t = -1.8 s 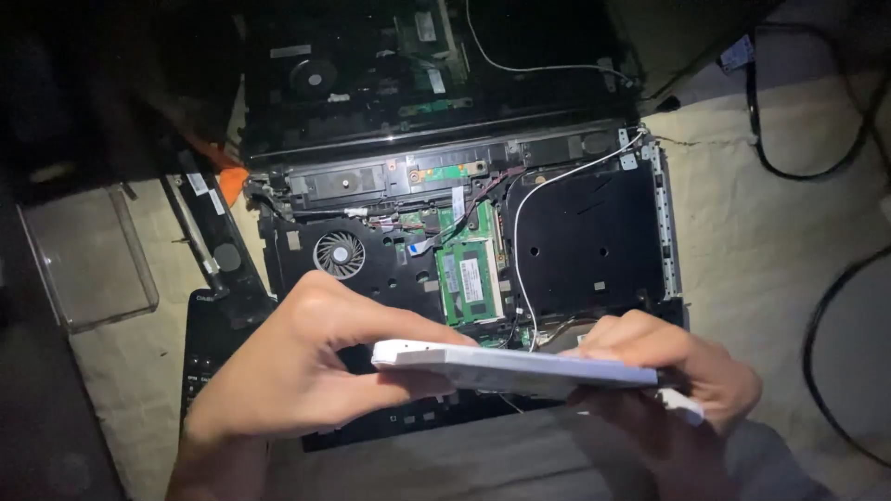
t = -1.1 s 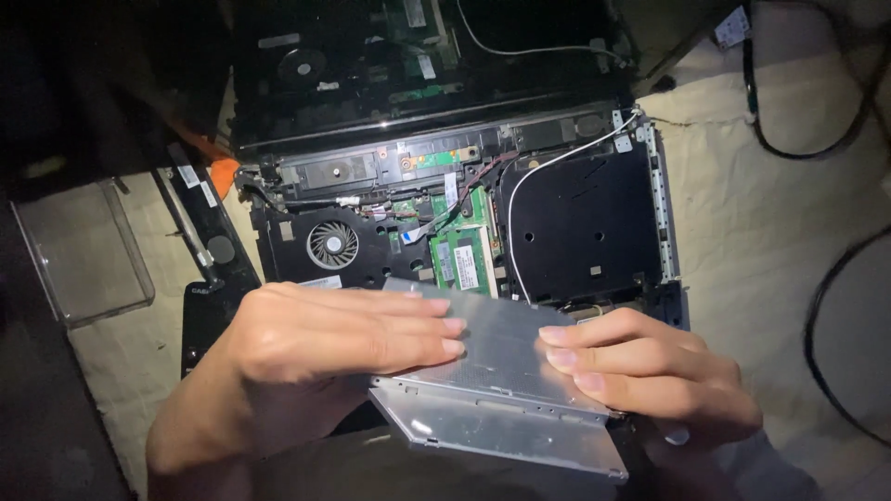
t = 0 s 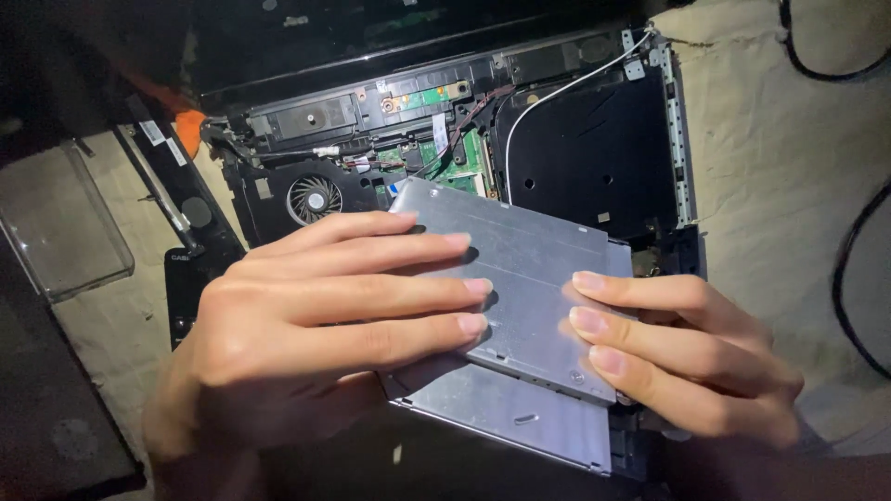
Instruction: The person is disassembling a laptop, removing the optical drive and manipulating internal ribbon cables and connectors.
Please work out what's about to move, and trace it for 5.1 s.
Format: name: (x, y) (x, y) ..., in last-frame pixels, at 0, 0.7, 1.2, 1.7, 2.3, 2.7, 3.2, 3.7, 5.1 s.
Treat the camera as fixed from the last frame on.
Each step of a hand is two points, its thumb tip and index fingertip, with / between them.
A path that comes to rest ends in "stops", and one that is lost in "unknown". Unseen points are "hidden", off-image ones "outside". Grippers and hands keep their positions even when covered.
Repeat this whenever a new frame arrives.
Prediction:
silver optical drive: (507, 320) (534, 339) (540, 200) (522, 176) (514, 172) (513, 169) (498, 158) (494, 161) (504, 190)
white precision screwdriver: hidden hidden (695, 249) (650, 277) (655, 259) (704, 238) (727, 228) (688, 233) (708, 232)
left hand: (454, 350)/(488, 329) (432, 331)/(453, 258) (441, 263)/(456, 240) (441, 226)/(370, 267) (447, 235)/(455, 174) (442, 234)/(448, 170) (424, 229)/(423, 161) (425, 228)/(427, 161) (459, 256)/(392, 184)
right hand: (594, 370)/(595, 359) (686, 364)/(665, 323) (621, 219)/(632, 205) (564, 265)/(557, 219) (593, 228)/(571, 185) (646, 203)/(674, 253) (672, 188)/(692, 233) (634, 197)/(644, 229) (633, 199)/(660, 158)

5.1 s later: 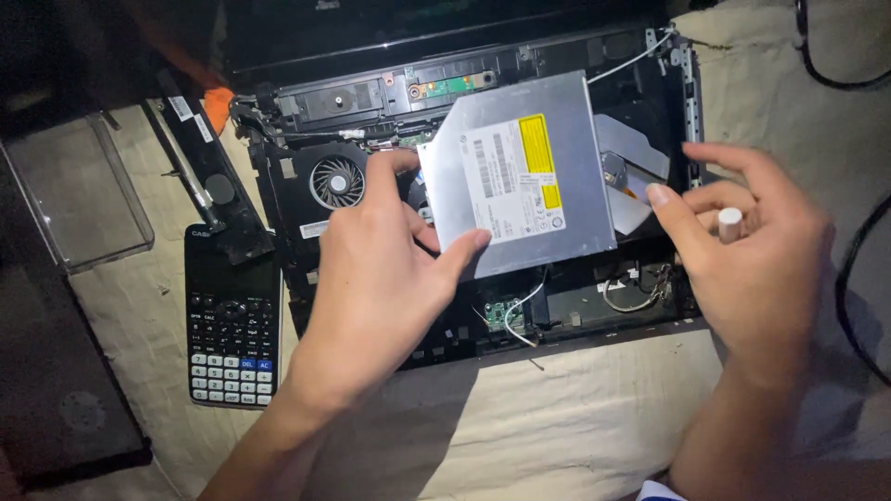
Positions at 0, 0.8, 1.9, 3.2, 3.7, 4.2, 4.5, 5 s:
white precision screwdriver: (729, 225) (857, 244) (680, 52) (671, 83) (578, 171) (559, 181) (549, 195) (485, 190)
tiny silver screw: (338, 100) (338, 100) (338, 100) (319, 81) (439, 153) (436, 161) (429, 148) (436, 142)
left hand: (483, 240)/(419, 167) (485, 252)/(426, 188) (314, 92)/(308, 75) (307, 84)/(302, 91) (424, 156)/(456, 147) (415, 159)/(458, 174) (413, 146)/(455, 153) (419, 147)/(463, 159)
right hand: (656, 191)/(684, 152) (847, 160)/(793, 172) (587, 58)/(630, 57) (582, 89)/(623, 73) (513, 184)/(539, 147) (491, 188)/(521, 165) (489, 194)/(507, 175) (441, 189)/(463, 189)

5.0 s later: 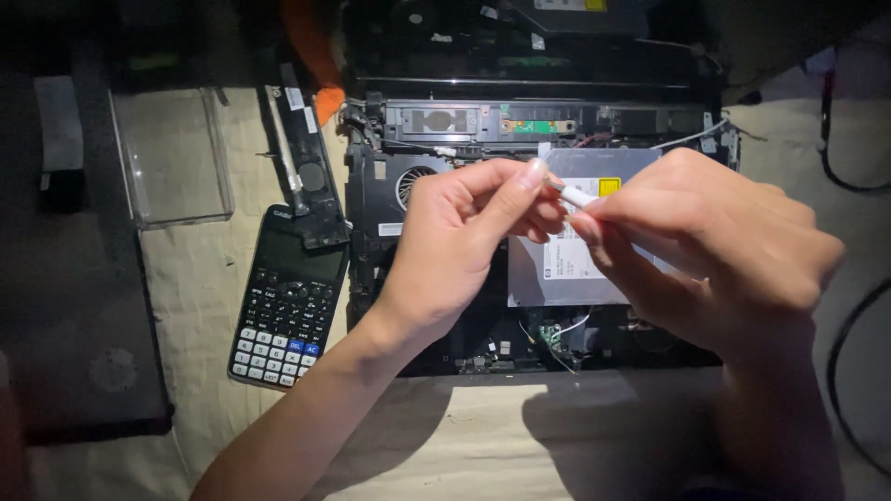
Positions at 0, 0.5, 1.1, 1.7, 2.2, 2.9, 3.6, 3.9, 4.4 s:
white precision screwdriver: (613, 217) (648, 206) (654, 193) (644, 188) (639, 191) (585, 174) (569, 163) stops
tiny silver screw: (544, 173) (550, 176) (551, 178) (542, 179) (539, 181) (514, 183) (517, 177) (516, 178) hidden
left hand: (539, 174)/(564, 190) (540, 176)/(564, 192) (541, 176)/(561, 192) (519, 162)/(539, 171) (532, 178)/(536, 200) (481, 148)/(497, 146) (487, 143)/(498, 152) (485, 147)/(501, 150) (496, 181)/(525, 140)
right hand: (576, 210)/(589, 214) (600, 186)/(625, 185) (594, 178)/(623, 176) (581, 174)/(624, 173) (575, 181)/(619, 177) (548, 174)/(571, 166) (535, 157)/(558, 164) (537, 155)/(560, 162) (527, 165)/(558, 163)

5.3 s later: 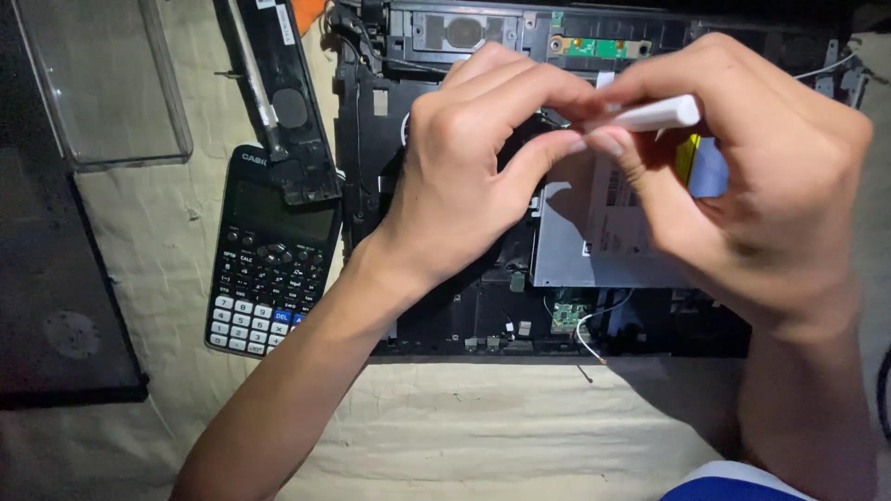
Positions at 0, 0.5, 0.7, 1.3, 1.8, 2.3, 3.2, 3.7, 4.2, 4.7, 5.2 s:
white precision screwdriver: (640, 117) (633, 118) (615, 125) (589, 136) (595, 138) (596, 140) (590, 137) (626, 131) (607, 123) (622, 137) (636, 112)
left hand: (593, 131)/(584, 117) (585, 139)/(608, 110) (484, 131)/(558, 51) (489, 126)/(542, 79) (486, 146)/(552, 93) (484, 165)/(554, 107) (497, 167)/(551, 93) (592, 166)/(596, 134) (588, 167)/(628, 94) (588, 135)/(586, 118) (510, 157)/(559, 110)
right hand: (598, 106)/(616, 93) (659, 106)/(662, 82) (649, 115)/(658, 98) (599, 124)/(671, 154) (615, 122)/(644, 143) (622, 129)/(652, 132) (635, 106)/(613, 122) (571, 99)/(693, 205) (603, 118)/(650, 149) (612, 116)/(645, 128) (622, 56)/(697, 166)

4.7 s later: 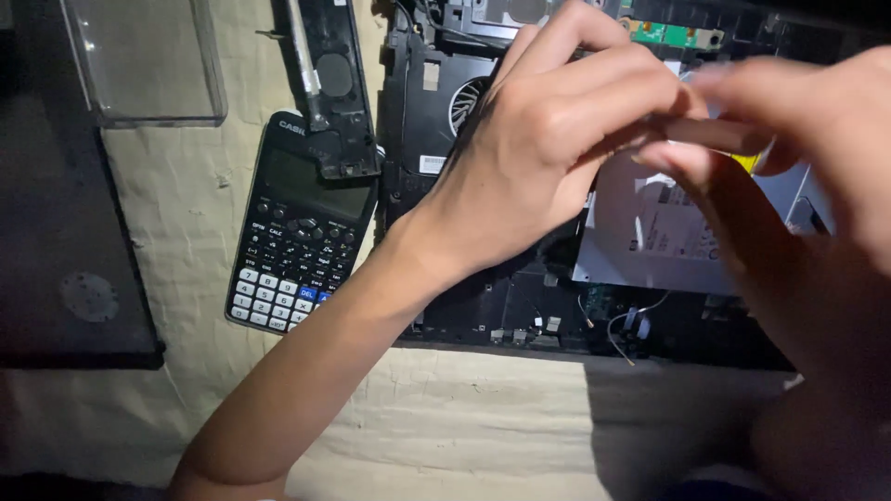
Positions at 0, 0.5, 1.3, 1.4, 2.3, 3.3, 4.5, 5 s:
white precision screwdriver: (703, 134) (716, 108) (698, 117) (690, 114) (678, 112) (701, 139) (684, 133) (751, 129)
left hand: (678, 128)/(673, 110) (587, 146)/(654, 98) (659, 134)/(689, 91) (645, 126)/(680, 104) (674, 132)/(678, 108) (647, 180)/(676, 104) (602, 167)/(654, 100) (655, 211)/(670, 79)
right hand: (694, 110)/(732, 125) (707, 46)/(778, 171) (701, 95)/(739, 133) (711, 93)/(745, 128) (728, 75)/(728, 108) (682, 131)/(688, 143) (648, 143)/(658, 159) (690, 121)/(707, 114)

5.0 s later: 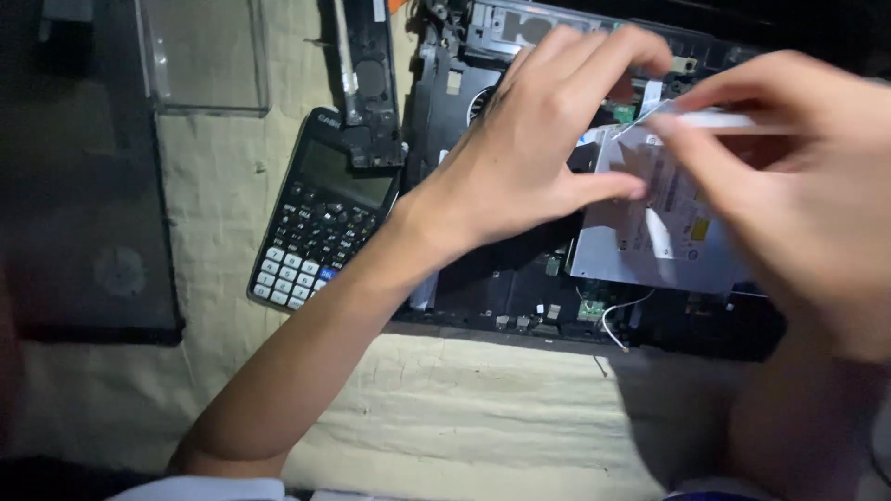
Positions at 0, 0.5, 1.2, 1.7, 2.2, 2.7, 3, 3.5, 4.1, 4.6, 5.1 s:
white precision screwdriver: (717, 124) (700, 85) (670, 18) (632, 0) (637, 21) (664, 12) (637, 34) (630, 35) (624, 37) (641, 28) (636, 35)
left hand: (641, 195)/(651, 75) (538, 49)/outside (545, 28)/outside (546, 28)/outside (549, 26)/(540, 9) (544, 35)/outside (489, 20)/outside (550, 28)/(554, 23) (539, 32)/(529, 29) outside (567, 6)/(561, 19)

